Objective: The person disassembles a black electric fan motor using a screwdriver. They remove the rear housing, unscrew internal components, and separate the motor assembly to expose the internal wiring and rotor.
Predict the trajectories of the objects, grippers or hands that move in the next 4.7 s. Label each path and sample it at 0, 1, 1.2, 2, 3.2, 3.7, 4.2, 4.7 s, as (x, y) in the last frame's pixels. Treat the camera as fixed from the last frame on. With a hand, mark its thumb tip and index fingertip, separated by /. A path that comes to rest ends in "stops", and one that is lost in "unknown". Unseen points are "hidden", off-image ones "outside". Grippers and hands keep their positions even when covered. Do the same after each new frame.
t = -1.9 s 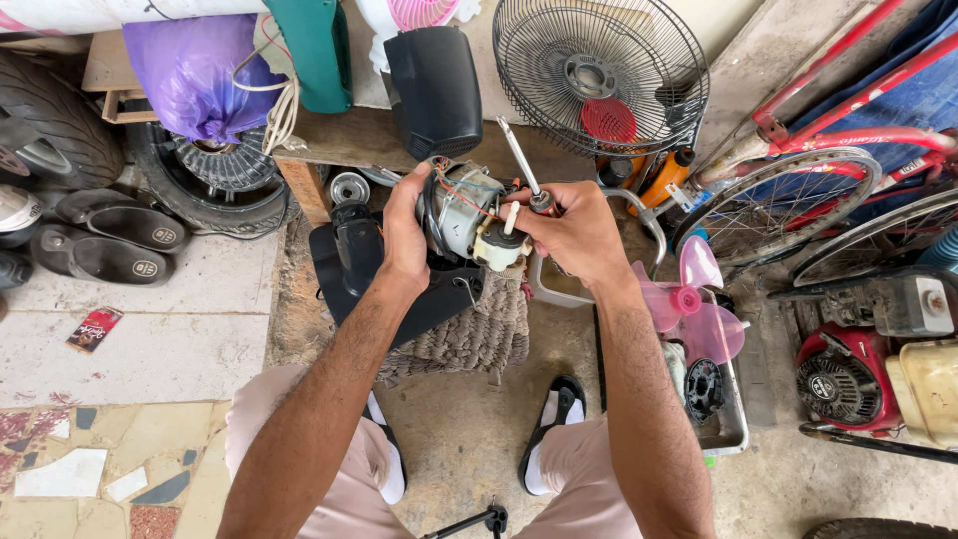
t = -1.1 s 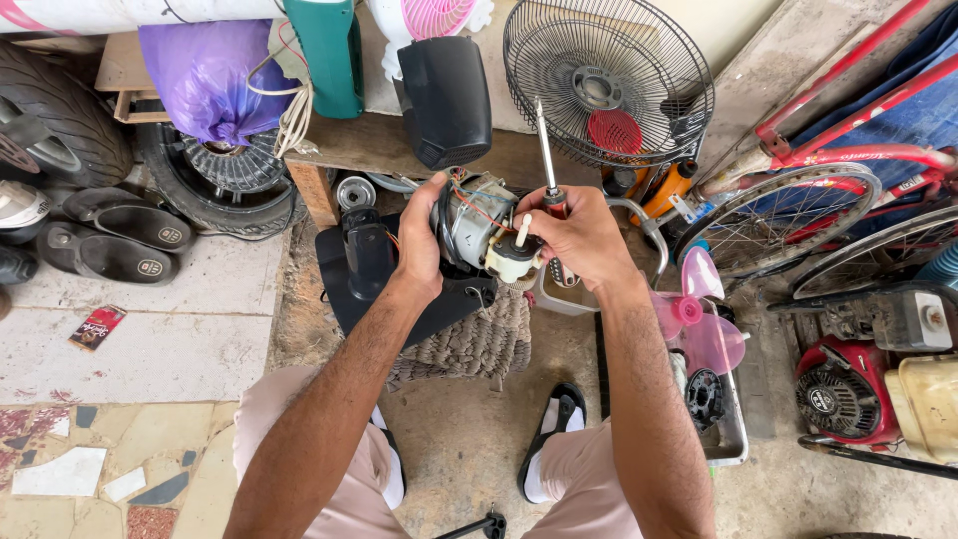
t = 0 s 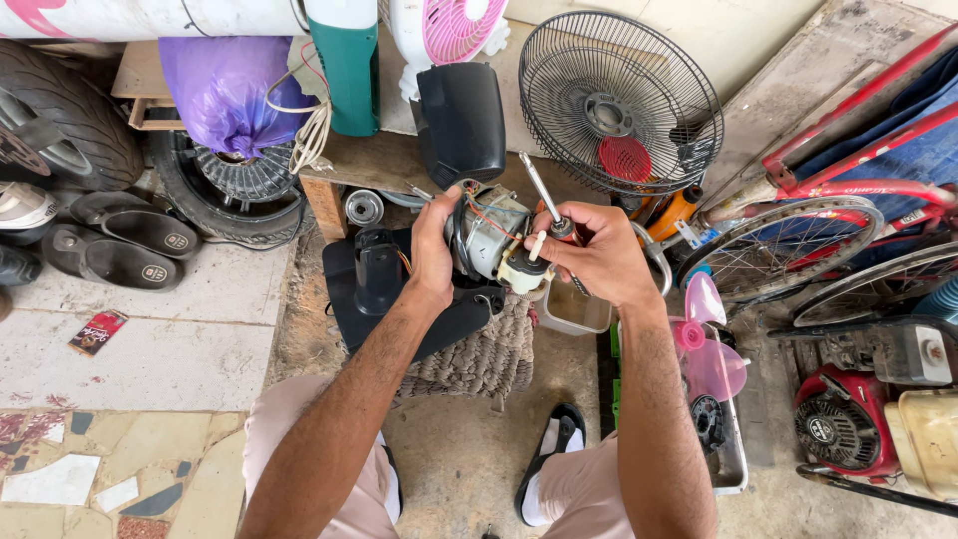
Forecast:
electric fan motor with white gearbox: (493, 237) (491, 235) (492, 235) (444, 197) (443, 186) (446, 193) stops
screwdriver with red patterned handle: (557, 222) (561, 220) (562, 216) (584, 187) (541, 165) (541, 163) (548, 177) (548, 177)
left hand: (448, 192)/(468, 194) (446, 189)/(480, 192) (448, 190)/(482, 195) (381, 167)/(421, 159) (380, 159)/(410, 157) (382, 164)/(413, 159) stops
right hand: (530, 243)/(535, 238) (530, 242)/(527, 222) (539, 243)/(540, 231) (549, 202)/(549, 201) (537, 195)/(545, 173) (546, 191)/(553, 180) (553, 198)/(552, 178) (551, 171)/(549, 162)

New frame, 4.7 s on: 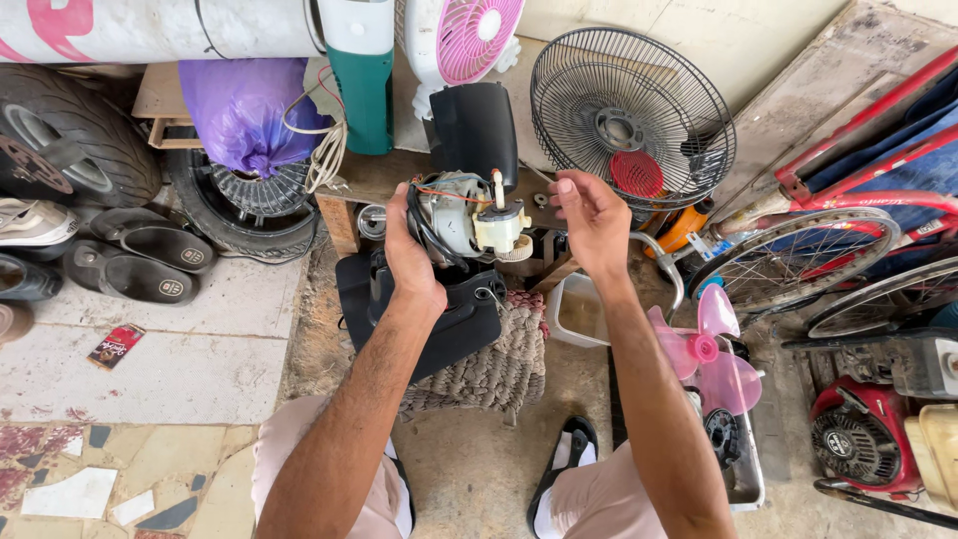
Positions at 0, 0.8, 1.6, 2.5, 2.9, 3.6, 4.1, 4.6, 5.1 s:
electric fan motor with white gearbox: (460, 217) (474, 243) (488, 236) (490, 238) (486, 242) (456, 269) (457, 269) (460, 269) (469, 268)
left hand: (397, 190)/(428, 183) (411, 206)/(444, 199) (435, 210)/(428, 208) (460, 221)/(434, 204) (422, 215)/(436, 199) (384, 227)/(471, 212) (383, 226)/(470, 212) (387, 228)/(472, 215) (399, 221)/(480, 211)
right hand: (564, 188)/(561, 178) (514, 285)/(518, 244) (546, 271)/(536, 230) (538, 279)/(536, 230) (525, 277)/(533, 238) (450, 338)/(507, 301) (455, 334)/(508, 296) stops

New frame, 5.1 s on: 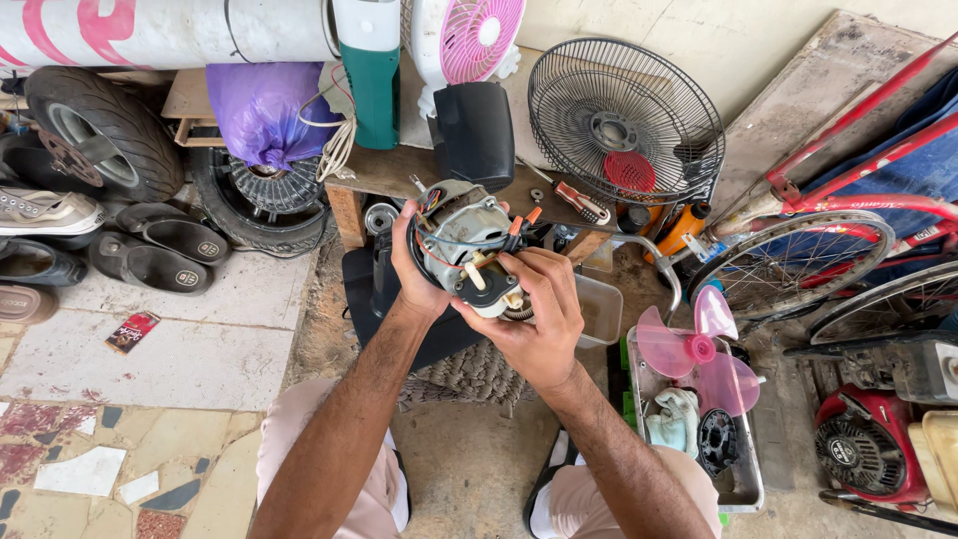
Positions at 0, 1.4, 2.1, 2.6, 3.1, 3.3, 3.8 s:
electric fan motor with white gearbox: (467, 243) (460, 243) (483, 229) (496, 216) stops
left hand: (405, 201)/(479, 194) (404, 201)/(465, 198) (427, 210)/(486, 203) (495, 270)/(467, 195) stops
right hand: (458, 301)/(504, 259) (444, 289)/(486, 254) (459, 264)/(503, 232) (475, 258)/(530, 224) stops

